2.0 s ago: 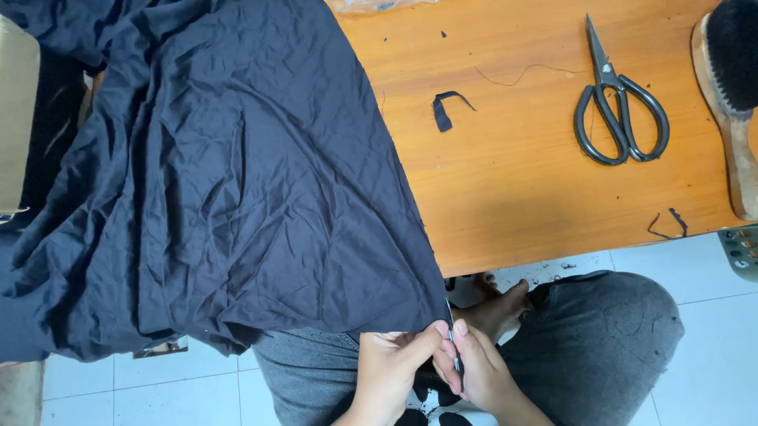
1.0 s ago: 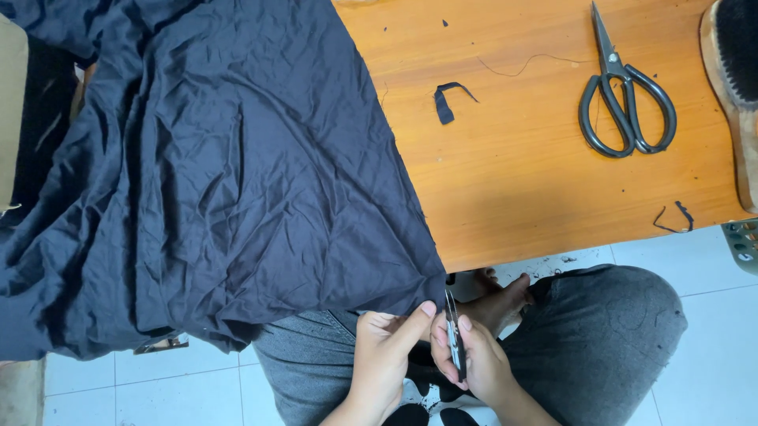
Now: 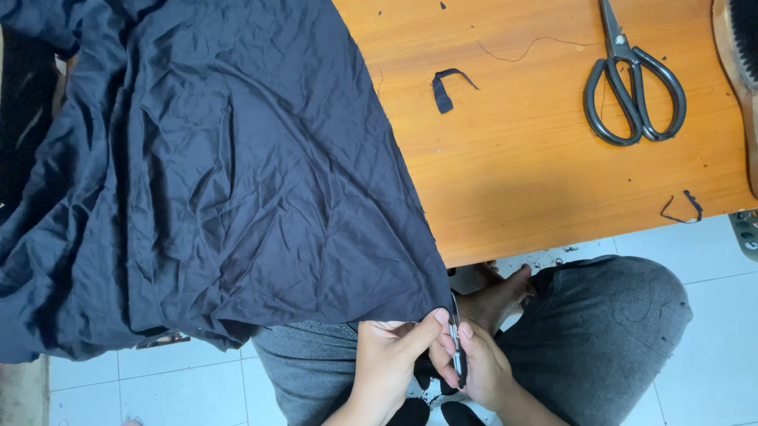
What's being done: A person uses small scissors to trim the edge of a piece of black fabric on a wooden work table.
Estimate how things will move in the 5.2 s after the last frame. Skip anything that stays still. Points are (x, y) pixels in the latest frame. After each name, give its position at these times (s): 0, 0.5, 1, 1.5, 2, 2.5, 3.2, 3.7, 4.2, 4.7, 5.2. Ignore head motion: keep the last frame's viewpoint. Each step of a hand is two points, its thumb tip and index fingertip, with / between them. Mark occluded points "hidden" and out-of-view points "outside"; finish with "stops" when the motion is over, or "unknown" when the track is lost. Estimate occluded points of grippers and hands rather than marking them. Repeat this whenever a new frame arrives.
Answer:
black fabric: (231, 172) (231, 172) (230, 174) (229, 175) (228, 177) (226, 176) (230, 179) (229, 181) stops
left hand: (445, 309)/(445, 336) (445, 311)/(445, 332) (447, 312)/(446, 344) (446, 315)/(445, 350) (449, 321)/(445, 350) (435, 309)/(448, 349) (442, 323)/(441, 350) (437, 322)/(442, 352) stops

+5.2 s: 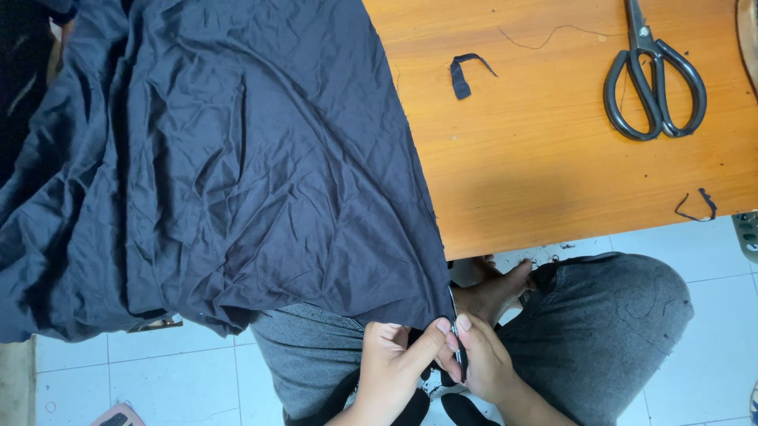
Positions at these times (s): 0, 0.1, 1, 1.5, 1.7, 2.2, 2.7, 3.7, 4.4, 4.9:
left hand: (449, 319)/(451, 346) (449, 318)/(452, 346) (452, 328)/(449, 347) (449, 328)/(451, 343) (450, 330)/(450, 343) (449, 335)/(449, 360) (450, 338)/(450, 365) (447, 342)/(451, 366) (449, 347)/(452, 366) (449, 351)/(452, 341)
right hand: (460, 315)/(451, 354) (459, 316)/(451, 355) (458, 313)/(457, 364) (458, 311)/(455, 363) (457, 313)/(454, 362) (458, 313)/(459, 360) (462, 315)/(466, 359) (457, 312)/(457, 361) (458, 308)/(462, 358) (461, 305)/(443, 338)

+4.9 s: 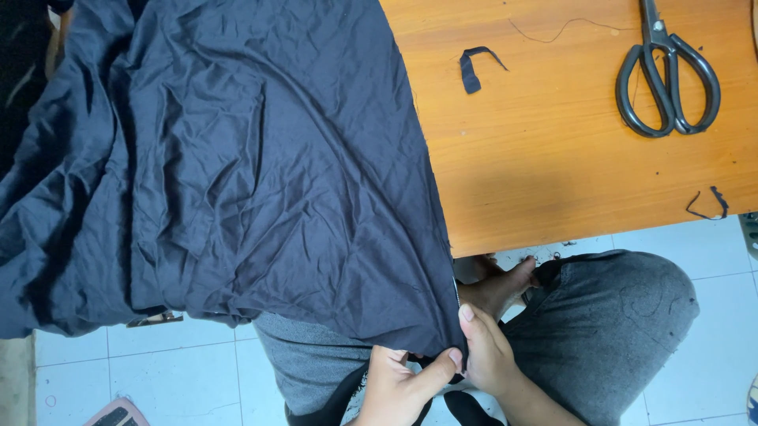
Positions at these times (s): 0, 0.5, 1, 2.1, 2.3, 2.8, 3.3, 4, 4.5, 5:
small thread snip scissors: (461, 324) (459, 322) (459, 322) (461, 315) (461, 312) (458, 309) (459, 308) (460, 307) stops
left hand: (457, 350)/(459, 340) (458, 356)/(454, 328) (459, 358)/(455, 330) (460, 363)/(457, 331) (461, 367)/(452, 324) (460, 368)/(449, 320) (459, 372)/(444, 320) (462, 374)/(449, 322) (462, 378)/(442, 320) (463, 381)/(457, 347)
right hand: (466, 304)/(448, 336) (468, 304)/(451, 337) (467, 303)/(433, 322) (470, 301)/(434, 320) (468, 300)/(427, 304) (467, 298)/(428, 306) (466, 297)/(432, 315) (466, 294)/(442, 322) (467, 292)/(428, 297) (467, 291)/(435, 309)

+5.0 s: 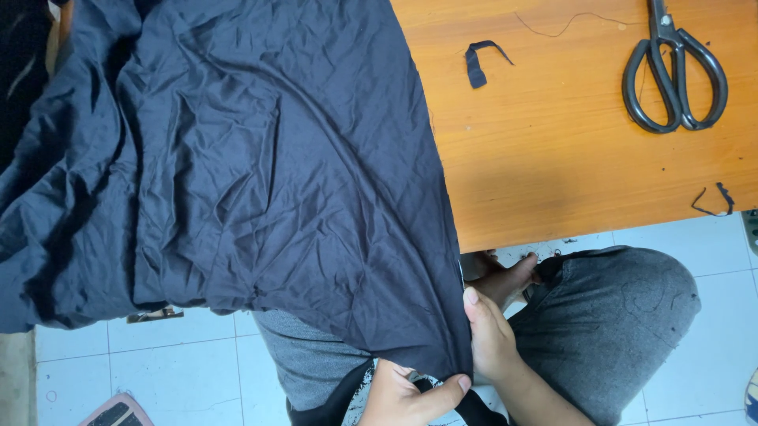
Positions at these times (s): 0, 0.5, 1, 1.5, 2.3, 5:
left hand: (467, 377)/(461, 343) (464, 382)/(462, 350) (464, 387)/(462, 341) (464, 399)/(455, 337) (466, 402)/(456, 332) unknown
right hand: (471, 288)/(438, 305) (469, 287)/(436, 300) (471, 286)/(442, 303) (472, 285)/(446, 303) (469, 284)/(443, 307) (470, 284)/(441, 282)

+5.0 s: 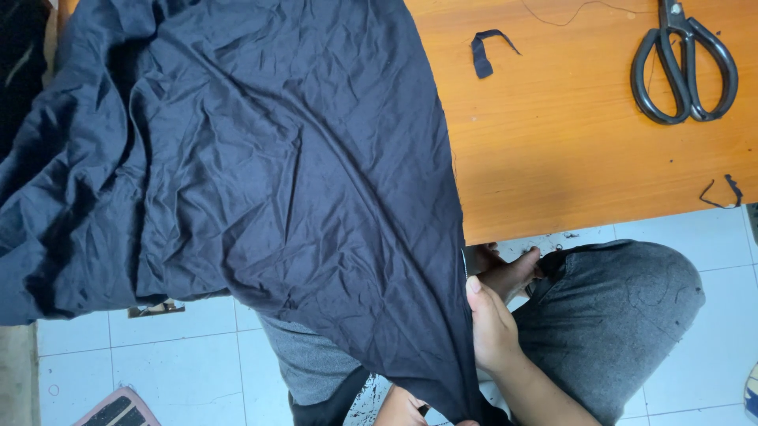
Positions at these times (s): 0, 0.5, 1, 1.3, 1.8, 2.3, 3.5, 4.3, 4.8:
black fabric: hidden hidden (250, 165) (258, 163) (272, 161) (276, 148) (279, 141) (284, 157) (285, 157)
small thread snip scissors: (467, 286) (475, 299) (518, 281) (529, 277) (535, 286) (561, 249) (486, 324) (481, 331) (481, 321)
right hand: (474, 279)/(444, 278) (482, 288)/(447, 273) (506, 267)/(492, 272) (474, 289)/(514, 298) (486, 297)/(519, 308) (552, 257)/(558, 239) (494, 307)/(470, 334) (491, 316)/(449, 298) (486, 307)/(443, 306)

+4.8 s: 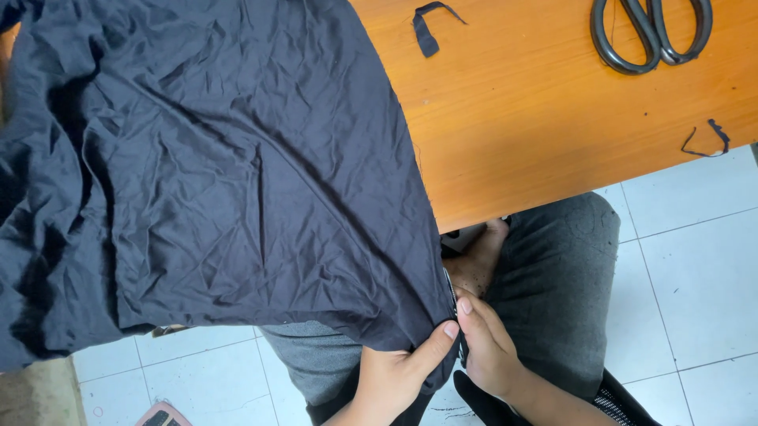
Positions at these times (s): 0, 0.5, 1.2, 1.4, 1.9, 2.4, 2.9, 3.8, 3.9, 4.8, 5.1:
small thread snip scissors: (456, 311) (454, 301) (449, 282) (448, 282) (449, 281) (447, 277) stops
right hand: (458, 297)/(418, 300) (461, 287)/(423, 302) (456, 275)/(414, 282) (455, 275)/(419, 291) (455, 270)/(414, 285) (455, 266)/(411, 274) (456, 263)/(413, 274) (455, 263)/(412, 274) (454, 261)/(410, 274) (454, 261)/(411, 278) (451, 260)/(428, 295)

